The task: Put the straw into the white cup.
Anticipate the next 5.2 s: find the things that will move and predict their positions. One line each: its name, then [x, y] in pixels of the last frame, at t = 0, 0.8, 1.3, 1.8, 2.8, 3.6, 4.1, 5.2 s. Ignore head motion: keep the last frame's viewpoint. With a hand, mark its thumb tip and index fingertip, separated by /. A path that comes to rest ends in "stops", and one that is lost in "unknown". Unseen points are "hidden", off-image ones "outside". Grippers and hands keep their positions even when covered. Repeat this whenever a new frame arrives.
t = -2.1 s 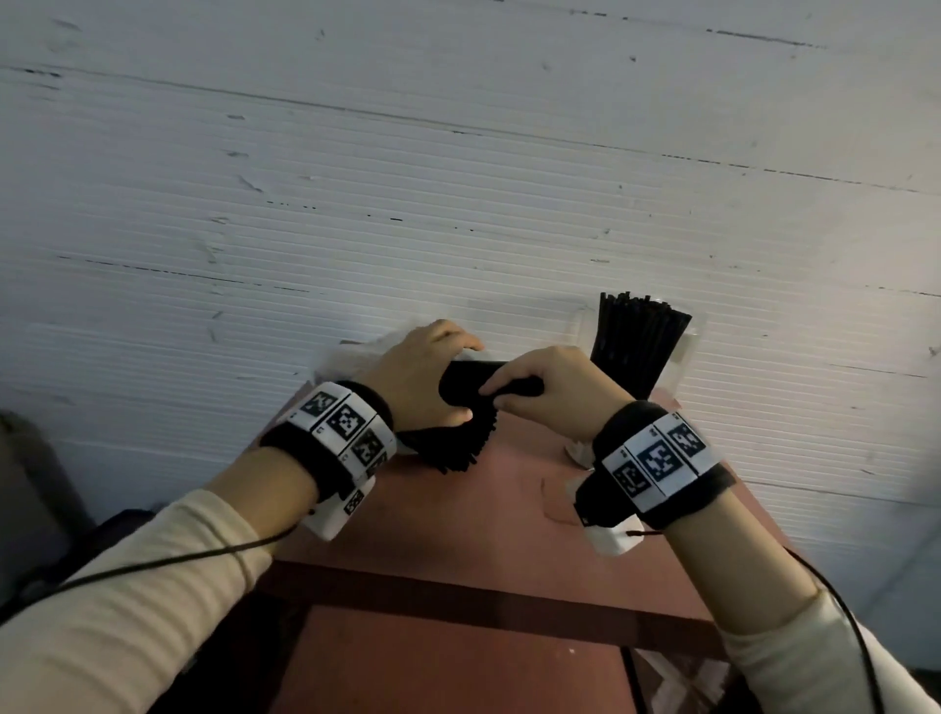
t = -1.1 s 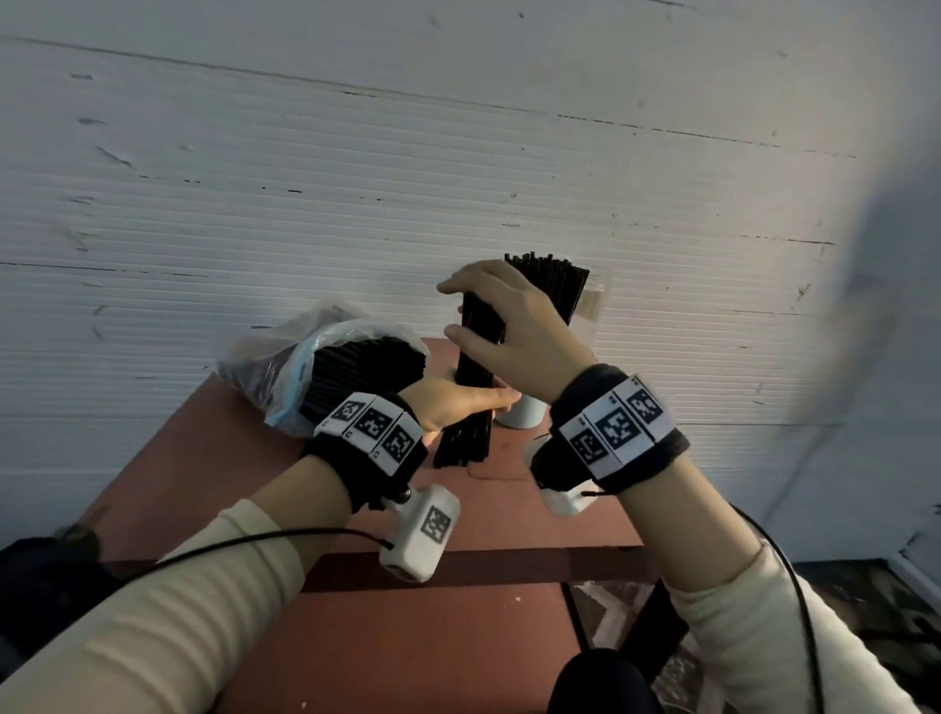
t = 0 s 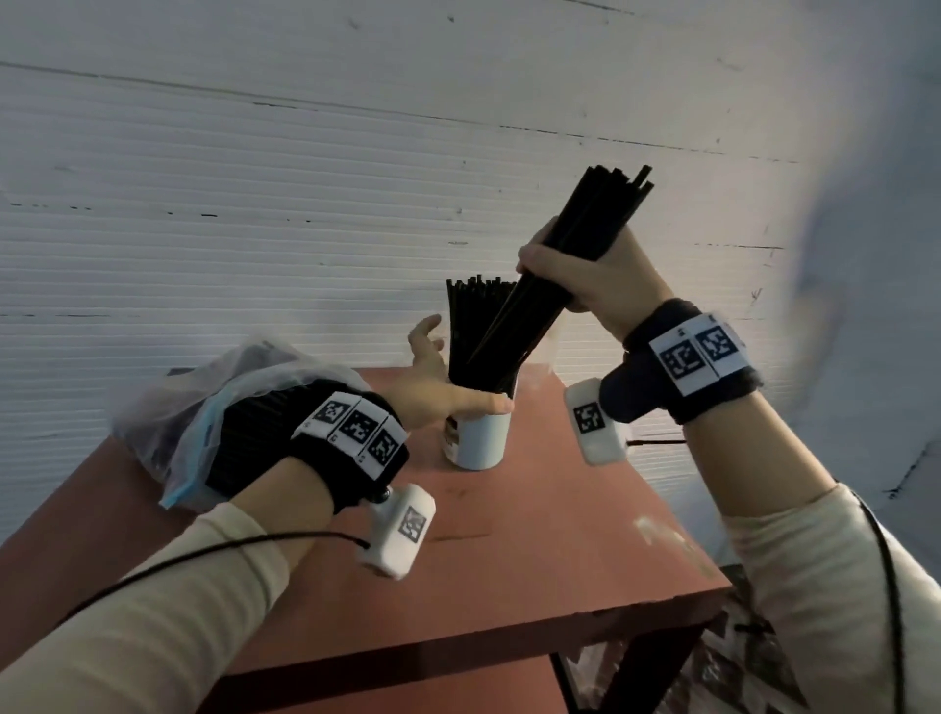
white printed cup: [478, 434] [480, 444] [481, 449] [488, 453] [493, 452] [493, 453] [485, 438] [474, 430]
bundle of black straws: [559, 272] [524, 290] [548, 300] [568, 301] [567, 299] [531, 325] [510, 309] [490, 328]
left hand: [515, 400]/[439, 317] [515, 414]/[511, 365] [514, 414]/[503, 374] [517, 421]/[510, 391] [501, 423]/[510, 369] [509, 428]/[493, 358] [508, 421]/[461, 368] [484, 406]/[452, 351]
right hand: [517, 250]/[526, 258] [484, 270]/[494, 280] [510, 283]/[514, 290] [525, 288]/[531, 295] [525, 288]/[530, 300] [489, 309]/[514, 315] [513, 259]/[532, 198] [526, 281]/[515, 269]

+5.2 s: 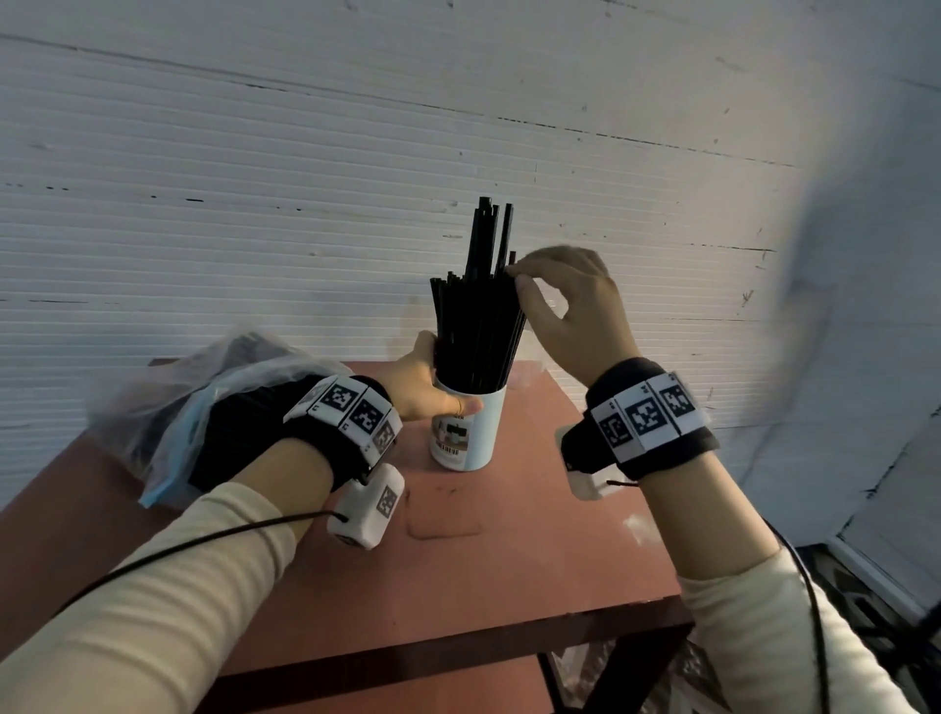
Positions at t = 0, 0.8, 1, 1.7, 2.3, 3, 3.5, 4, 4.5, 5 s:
left hand: [477, 403]/[445, 346] [477, 405]/[446, 348] [475, 403]/[445, 349] [476, 403]/[445, 350] [477, 402]/[447, 351] [467, 412]/[462, 381] [472, 412]/[457, 377] stops
right hand: [523, 277]/[513, 264] [497, 259]/[490, 235] [490, 270]/[487, 246] [496, 263]/[497, 253] [489, 295]/[488, 290] [483, 250]/[475, 224] [497, 281]/[507, 219] [487, 324]/[495, 332] [482, 321]/[484, 327] [483, 341]/[492, 354]

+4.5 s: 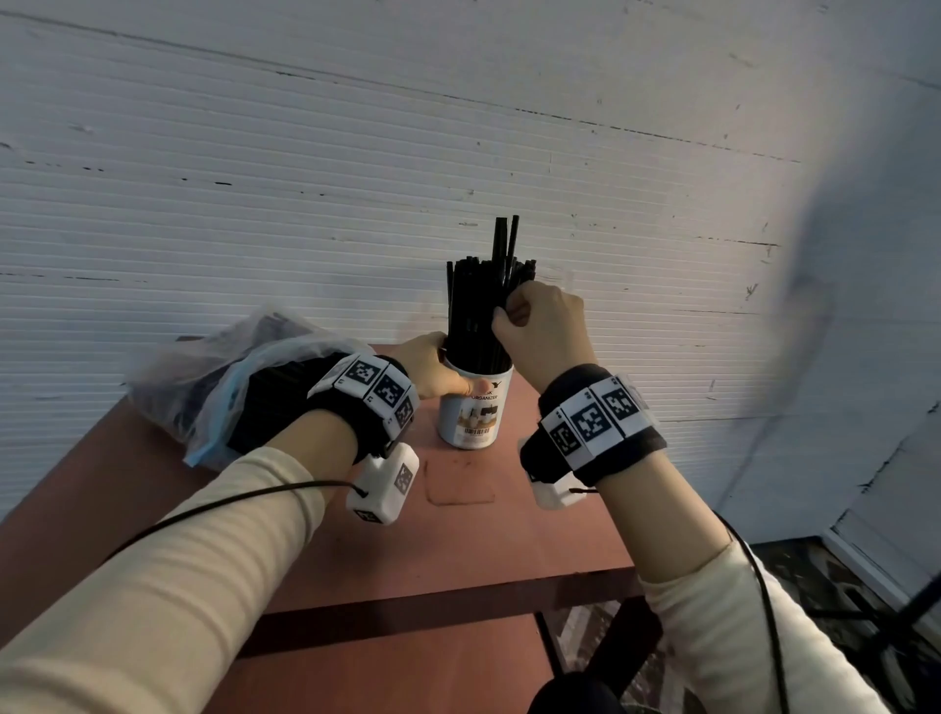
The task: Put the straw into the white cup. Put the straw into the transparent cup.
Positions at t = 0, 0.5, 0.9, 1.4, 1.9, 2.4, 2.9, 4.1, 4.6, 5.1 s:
white printed cup: [475, 405] [474, 408] [476, 408] [480, 406] [478, 404] [477, 403] [475, 402] [471, 406] [414, 352] [408, 333]
left hand: [490, 384]/[470, 356] [490, 385]/[467, 360] [489, 385]/[466, 362] [487, 384]/[471, 354] [485, 389]/[466, 353] [486, 389]/[467, 353] [487, 389]/[469, 355] [330, 333]/[323, 310] [283, 347]/[302, 324] [308, 322]/[322, 307]
right hand: [501, 303]/[502, 309] [500, 322]/[509, 334] [498, 340]/[505, 350] [503, 310]/[506, 317] [498, 246]/[502, 203] [496, 258]/[491, 250] [475, 292]/[486, 238] [456, 388]/[480, 342] [403, 338]/[430, 328] [403, 321]/[439, 308]

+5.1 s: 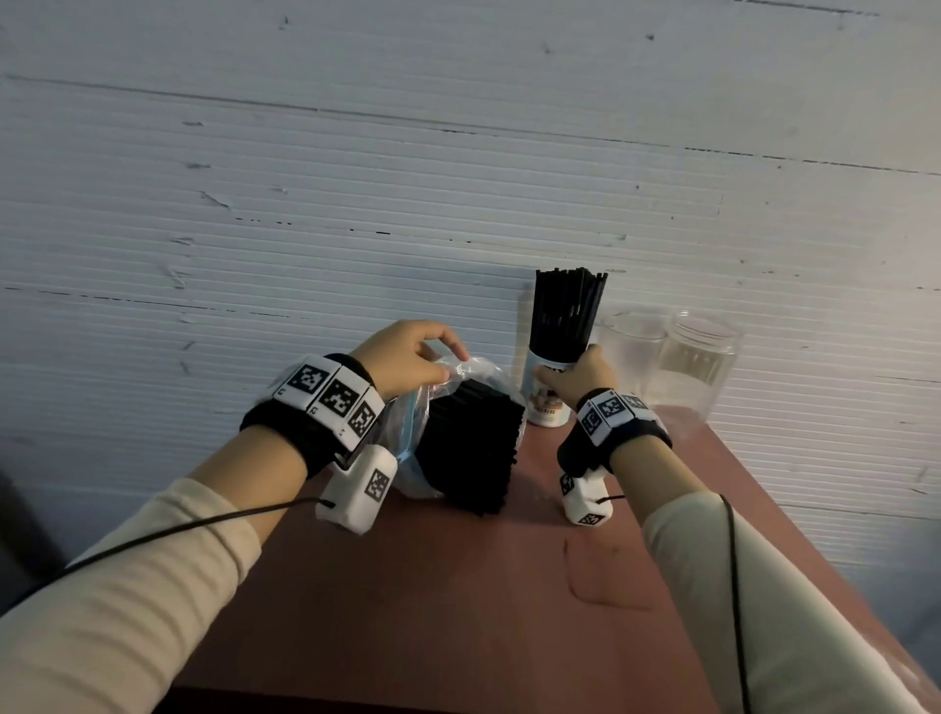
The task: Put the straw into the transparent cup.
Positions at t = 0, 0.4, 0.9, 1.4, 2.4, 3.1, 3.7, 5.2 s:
transparent plastic cup: [629, 356] [629, 356] [628, 366] [623, 409] [598, 435] stops
bundle of black straws: hidden hidden hidden hidden hidden [388, 420] [448, 441] [545, 482]
left hand: [455, 375]/[471, 362] [474, 371]/[490, 365] [483, 371]/[497, 365] [469, 439]/[485, 388] [380, 393]/[416, 367] [366, 393]/[412, 355] [435, 453]/[440, 377] [578, 506]/[578, 504]
right hand: [539, 372]/[576, 359] [594, 355]/[673, 335] [602, 347]/[666, 348] [617, 382]/[686, 367] [398, 416]/[405, 427] [412, 422]/[394, 416] [485, 456]/[458, 442] [525, 394]/[516, 366]

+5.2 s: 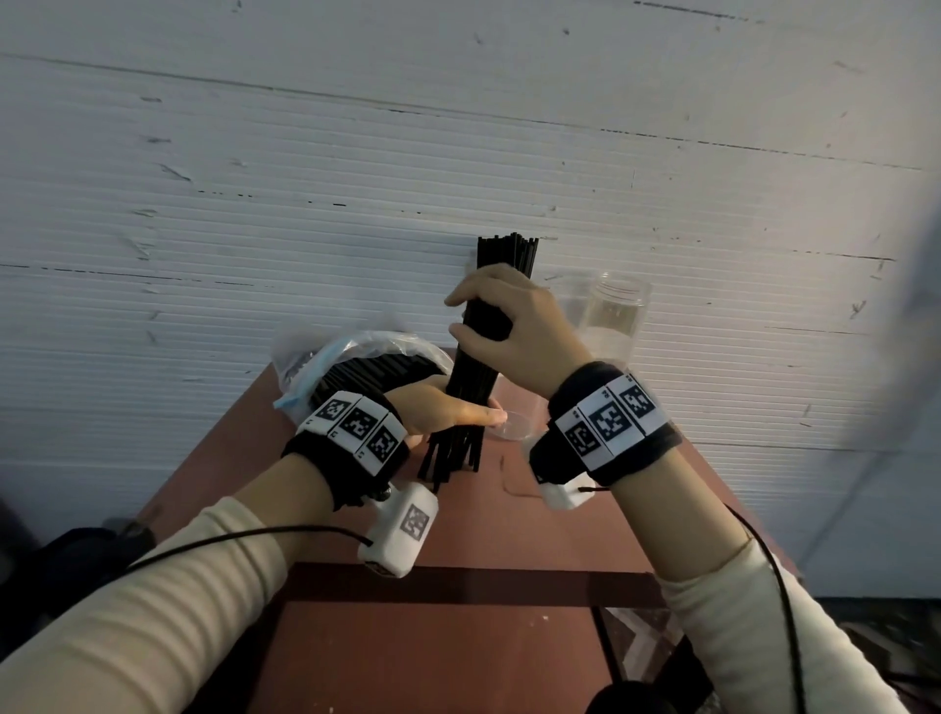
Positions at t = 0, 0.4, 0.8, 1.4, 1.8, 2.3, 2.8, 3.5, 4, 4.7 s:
transparent plastic cup: [516, 405] [516, 405] [516, 405] [523, 371] [522, 375] [515, 381] stops
bundle of black straws: [469, 383] [466, 383] [491, 389] [602, 223] [530, 332] [506, 350] stops
bundle of black straws: hidden hidden hidden hidden hidden hidden hidden hidden [363, 370] [416, 369]
left hand: [505, 416]/[506, 416] [498, 399]/[489, 419] [516, 429]/[496, 442] [556, 345]/[502, 273] [544, 358]/[521, 309] [506, 349]/[463, 281] [341, 370]/[356, 356] [337, 337]/[356, 325] [341, 337]/[355, 323] [407, 399]/[428, 349]
right hand: [456, 323]/[450, 302] [451, 325]/[455, 277] [456, 383]/[462, 316] [574, 211]/[590, 224] [504, 317]/[529, 322] [498, 265]/[517, 236] [364, 367]/[373, 379] [363, 389]/[347, 372] [362, 374]/[354, 364] [435, 391]/[419, 385]

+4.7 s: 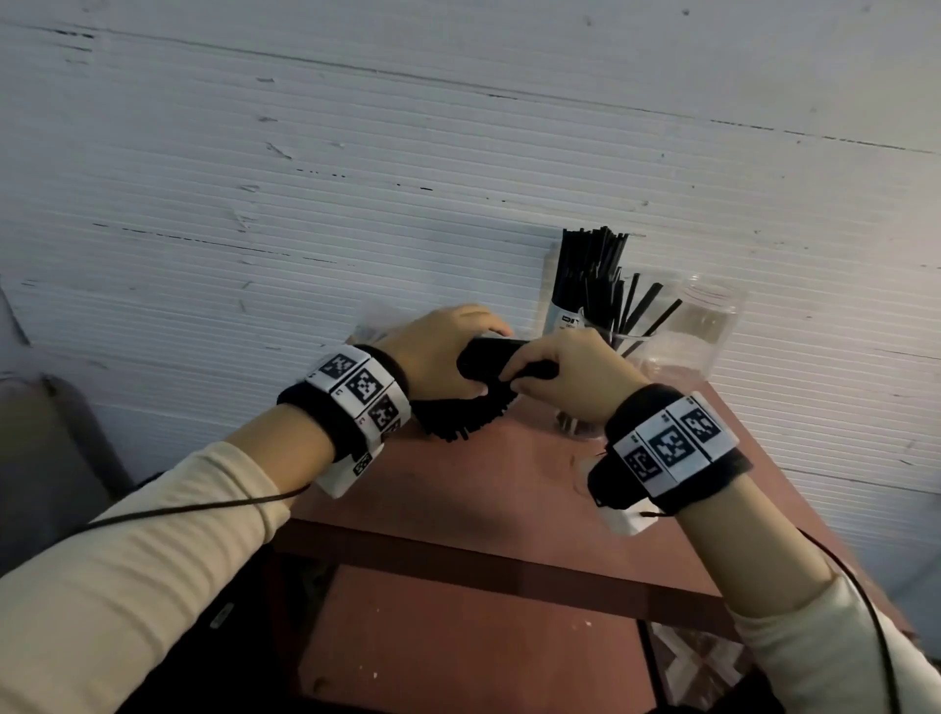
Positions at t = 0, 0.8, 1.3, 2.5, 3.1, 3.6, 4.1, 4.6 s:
bundle of black straws: [500, 358] [595, 305] [559, 378] [539, 358] [704, 262] [685, 248] [611, 347] [611, 347]
left hand: [486, 387]/[510, 338] [645, 310]/[610, 338] [622, 373]/[611, 377] [598, 367]/[574, 394] [678, 351]/[618, 286] [642, 360]/[608, 308] [636, 359]/[617, 307] [637, 365]/[600, 301]
right hand: [517, 382]/[501, 375] [625, 228]/[637, 152] [580, 302]/[558, 286] [567, 313]/[613, 207] [671, 250]/[679, 253] [684, 219]/[696, 217] [629, 258]/[646, 234] [639, 244]/[614, 234]

